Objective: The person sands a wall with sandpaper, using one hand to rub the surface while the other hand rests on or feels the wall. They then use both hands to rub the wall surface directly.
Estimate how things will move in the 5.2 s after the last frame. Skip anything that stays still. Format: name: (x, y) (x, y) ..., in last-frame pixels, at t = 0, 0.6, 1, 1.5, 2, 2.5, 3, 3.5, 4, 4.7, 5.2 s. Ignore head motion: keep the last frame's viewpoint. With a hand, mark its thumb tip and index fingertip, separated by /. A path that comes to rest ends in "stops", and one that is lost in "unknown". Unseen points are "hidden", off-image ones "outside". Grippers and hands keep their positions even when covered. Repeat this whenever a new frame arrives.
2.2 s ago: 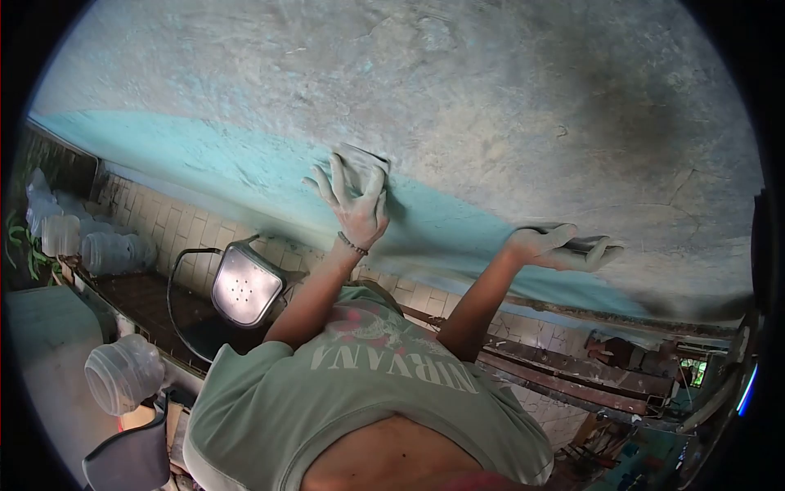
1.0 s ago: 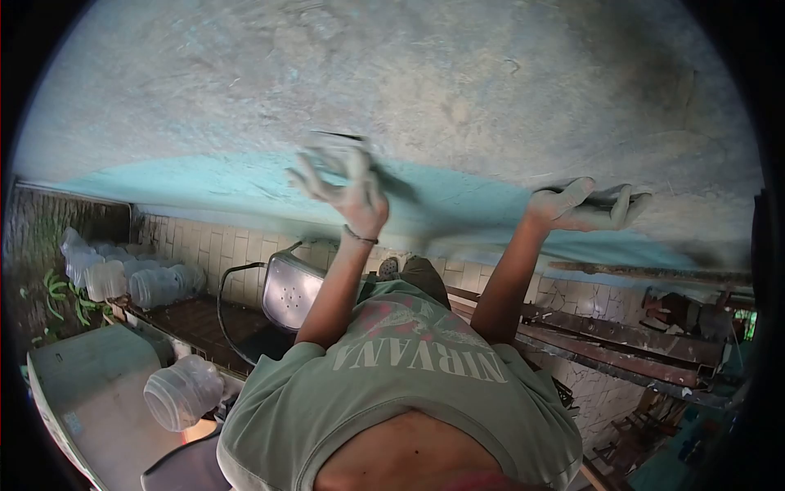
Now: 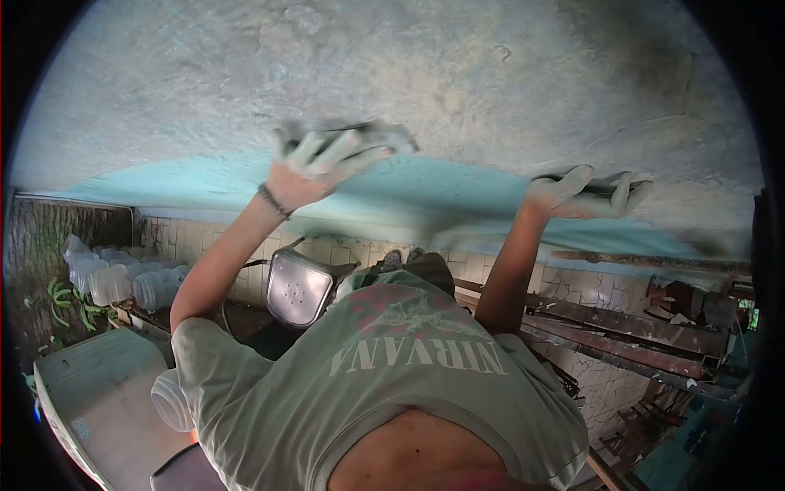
folded grey sandpaper: (368, 136) (337, 141) (344, 139) (375, 135) (336, 132) (324, 139) (314, 147) (302, 141) (281, 137) (218, 113) (265, 131)
left hand: (338, 154)/(387, 148) (302, 148)/(354, 145) (301, 151)/(357, 146) (320, 151)/(381, 145) (300, 149)/(347, 142) (293, 157)/(337, 145) (293, 160)/(331, 150) (293, 156)/(319, 143) (289, 160)/(304, 138) (265, 118)/(217, 94) (317, 142)/(269, 116)

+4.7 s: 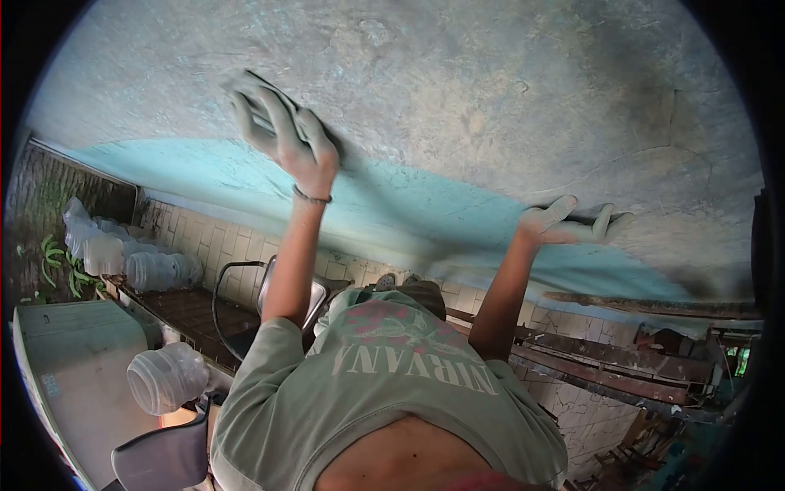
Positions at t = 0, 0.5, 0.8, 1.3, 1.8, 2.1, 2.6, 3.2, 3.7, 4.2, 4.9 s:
folded grey sandpaper: (264, 98) (300, 125) (386, 174) (351, 154) (399, 168) (352, 155) (373, 160) (406, 171) (406, 169) (398, 166) (377, 160)
left hand: (304, 113)/(267, 81) (344, 145)/(307, 113) (410, 192)/(384, 158) (391, 172)/(354, 144) (421, 192)/(396, 158) (370, 167)/(339, 147) (390, 177)/(362, 148) (432, 192)/(404, 161) (425, 185)/(398, 151) (423, 186)/(401, 154) (405, 183)/(381, 153)
right hand: (574, 198)/(612, 201) (576, 199)/(612, 201) (573, 197)/(610, 201) (608, 212)/(634, 219) (627, 213)/(651, 223) stops

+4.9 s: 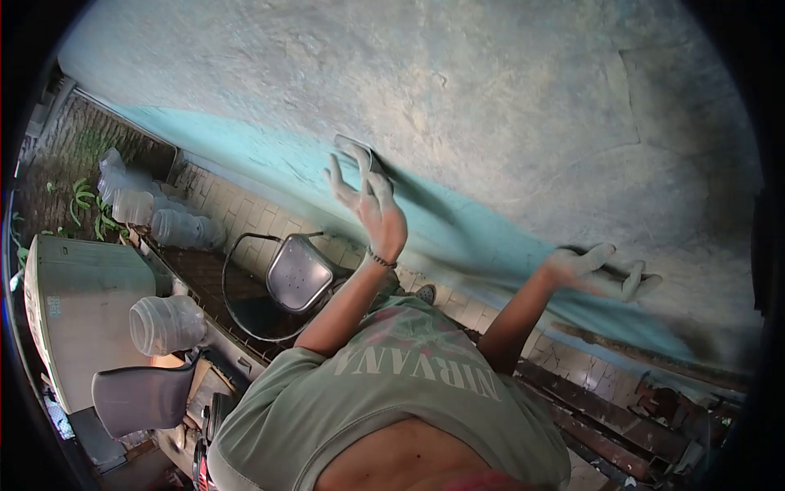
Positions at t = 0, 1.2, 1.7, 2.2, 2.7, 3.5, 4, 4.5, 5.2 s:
folded grey sandpaper: (358, 153) (385, 170) (360, 153) (348, 139) (385, 164) (274, 36) (200, 49) (237, 53) (212, 42)
left hand: (381, 178)/(365, 148) (397, 193)/(390, 163) (375, 170)/(361, 141) (371, 161)/(353, 128) (404, 172)/(376, 141) (319, 52)/(270, 4) (234, 57)/(215, 17) (267, 77)/(257, 31) (257, 50)/(241, 12)

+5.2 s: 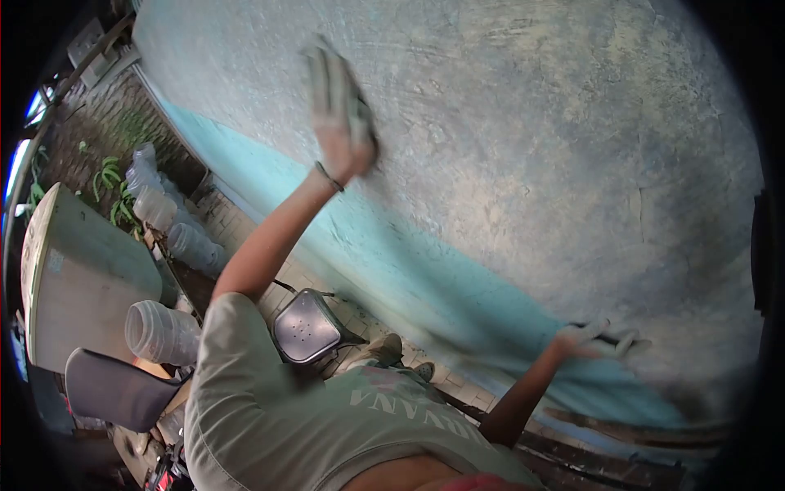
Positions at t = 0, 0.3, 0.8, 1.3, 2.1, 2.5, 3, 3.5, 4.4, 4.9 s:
folded grey sandpaper: (343, 92) (357, 102) (381, 63) outside hidden hidden hidden hidden hidden hidden
left hand: (380, 117)/(375, 78) (384, 124)/(379, 92) (364, 108)/(393, 75) outside unknown
right hand: (608, 321)/(633, 328) (567, 317)/(599, 321) (479, 315)/(508, 315) (464, 315)/(492, 318) (453, 299)/(483, 301) (464, 247)/(497, 235) unknown

